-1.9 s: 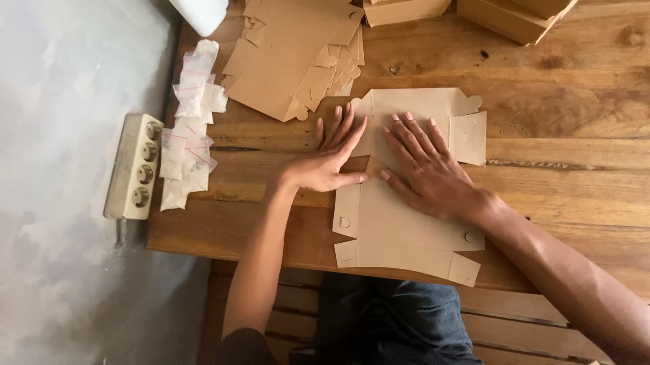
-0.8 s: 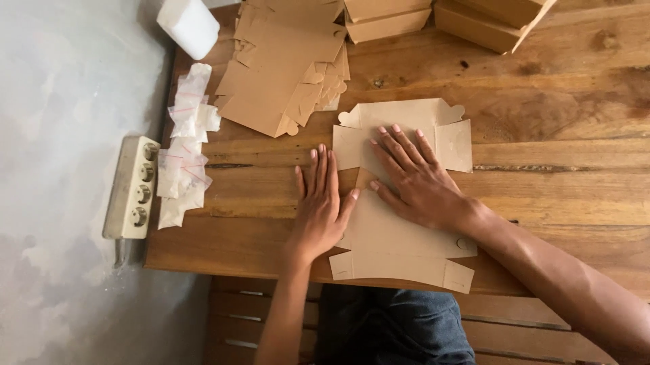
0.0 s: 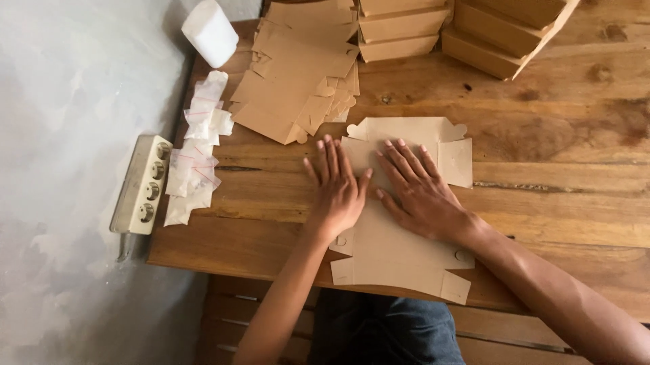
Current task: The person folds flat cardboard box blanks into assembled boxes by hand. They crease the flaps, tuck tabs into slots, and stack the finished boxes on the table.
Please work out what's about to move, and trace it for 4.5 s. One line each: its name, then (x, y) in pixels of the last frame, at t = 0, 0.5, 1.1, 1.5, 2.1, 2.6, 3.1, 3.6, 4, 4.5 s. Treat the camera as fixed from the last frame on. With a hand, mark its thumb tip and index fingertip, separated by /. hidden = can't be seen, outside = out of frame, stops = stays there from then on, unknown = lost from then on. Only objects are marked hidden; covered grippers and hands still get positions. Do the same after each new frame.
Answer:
left hand: (370, 168)/(338, 142) (360, 198)/(322, 173) (370, 164)/(332, 136) (364, 180)/(326, 150) (362, 193)/(322, 168) (367, 170)/(331, 140) (358, 200)/(319, 173) (367, 170)/(335, 137) (362, 189)/(329, 158) (361, 189)/(326, 158)

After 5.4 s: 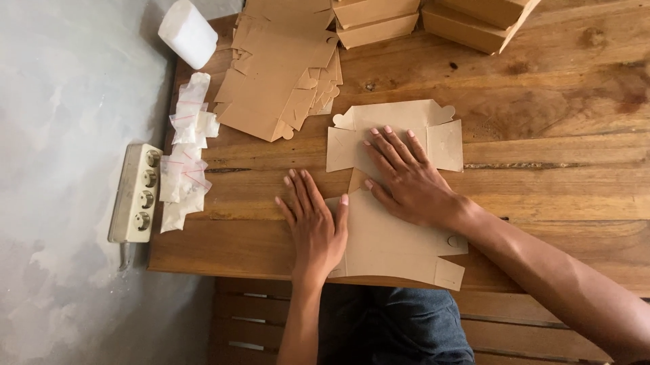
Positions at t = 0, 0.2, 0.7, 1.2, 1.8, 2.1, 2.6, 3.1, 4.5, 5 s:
flat cardboard box blank: (394, 192) (394, 191) (394, 193) (403, 200) (377, 142) (385, 171) (390, 176) (386, 178) (380, 190) (380, 191)
left hand: (345, 197)/(304, 172) (350, 182)/(307, 161) (358, 182)/(336, 137) (347, 185)/(358, 183) (334, 172)/(335, 175) (331, 146)/(308, 154) (381, 195)/(394, 163) (395, 203)/(405, 171) (391, 198)/(395, 190) (390, 198)/(395, 189)
right hand: (369, 187)/(366, 149) (368, 187)/(365, 149) (391, 171)/(370, 145) (450, 176)/(438, 175) (438, 141)/(430, 141) (440, 144)/(429, 156) (417, 167)/(414, 159) (434, 156)/(429, 114) (418, 177)/(434, 78) (401, 209)/(401, 105)

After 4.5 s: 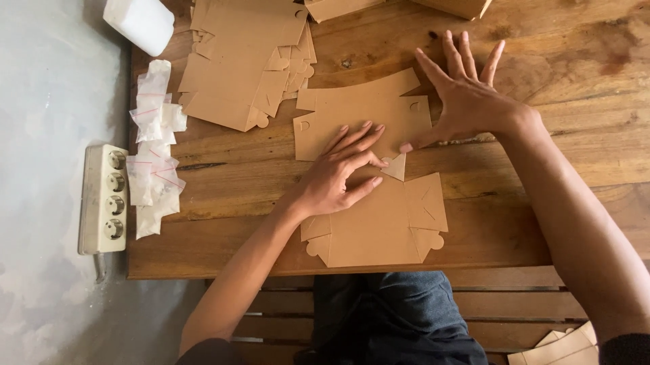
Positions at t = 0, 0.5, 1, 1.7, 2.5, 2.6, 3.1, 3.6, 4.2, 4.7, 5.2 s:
left hand: (380, 180)/(383, 171) (379, 180)/(383, 170) (379, 180)/(382, 171) (376, 180)/(382, 170) (377, 180)/(379, 169) (378, 180)/(379, 169) (377, 180)/(379, 169) (375, 179)/(383, 170) (376, 179)/(383, 171) (373, 176)/(383, 169) (311, 183)/(285, 177)
right hand: (406, 155)/(416, 47) (391, 191)/(383, 79) (405, 164)/(408, 52) (407, 157)/(408, 57) (405, 162)/(409, 56) (408, 161)/(413, 57) (393, 187)/(393, 84) (404, 160)/(416, 56) (403, 158)/(413, 58) (395, 182)/(398, 80) (405, 142)/(401, 67)

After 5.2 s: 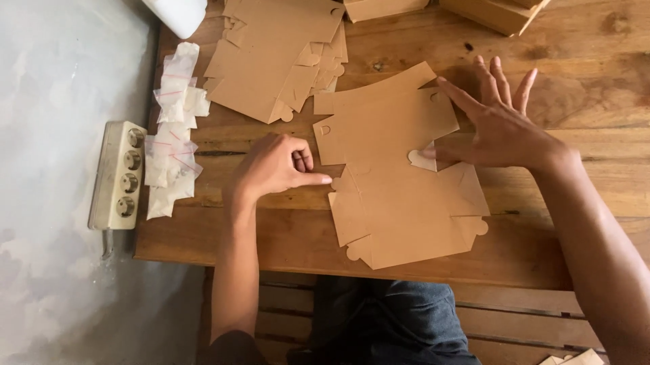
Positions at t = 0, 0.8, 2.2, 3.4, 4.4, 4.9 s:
left hand: (329, 183)/(303, 175) (337, 183)/(330, 170) (361, 163)/(364, 153) (367, 153)/(366, 117) (362, 177)/(368, 108) (362, 169)/(395, 81)
right hand: (430, 152)/(434, 77) (382, 172)/(382, 122) (375, 165)/(373, 118) stops

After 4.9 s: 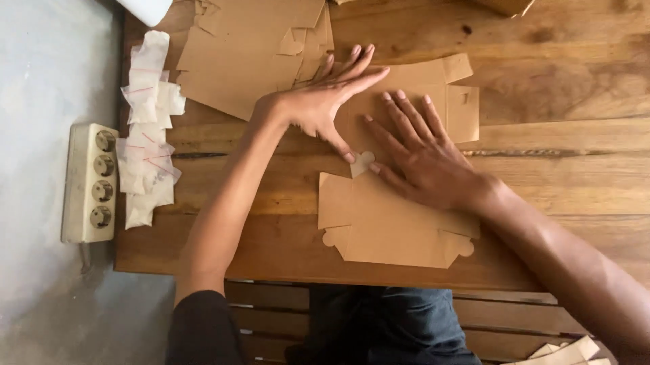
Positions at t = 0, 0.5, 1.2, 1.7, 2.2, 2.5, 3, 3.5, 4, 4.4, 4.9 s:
left hand: (353, 167)/(387, 69) (359, 186)/(388, 76) (360, 175)/(390, 75) (359, 172)/(391, 76) (360, 157)/(334, 113) (353, 158)/(317, 124) (349, 146)/(311, 116) (352, 167)/(316, 137) (354, 144)/(319, 113) (357, 184)/(314, 151) (351, 144)/(309, 115)
right hand: (372, 167)/(362, 114) (372, 169)/(363, 114) (370, 170)/(362, 115) (370, 170)/(362, 115) (370, 173)/(368, 126) stops

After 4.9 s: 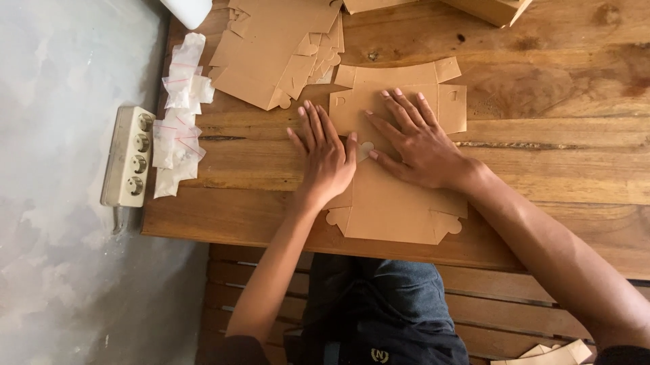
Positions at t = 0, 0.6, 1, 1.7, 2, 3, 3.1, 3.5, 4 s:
flat cardboard box blank: (397, 152) (397, 152) (394, 151) (375, 143) (413, 187) (418, 192) (419, 191) (400, 170) (383, 154)
left hand: (354, 135)/(319, 108) (356, 165)/(318, 136) (384, 169)/(324, 120) (333, 136)/(323, 144) (394, 281)/(392, 283) (380, 192)/(393, 170) (384, 187)/(399, 159) (412, 151)/(411, 121) (404, 139)/(399, 100)
right hand: (370, 158)/(368, 121) (371, 158)/(370, 120) (412, 148)/(405, 102) (453, 132)/(446, 80) (476, 100)/(459, 116) (472, 151)/(463, 153) (483, 146)/(468, 151) (468, 142)/(459, 145) (450, 135)/(450, 130)

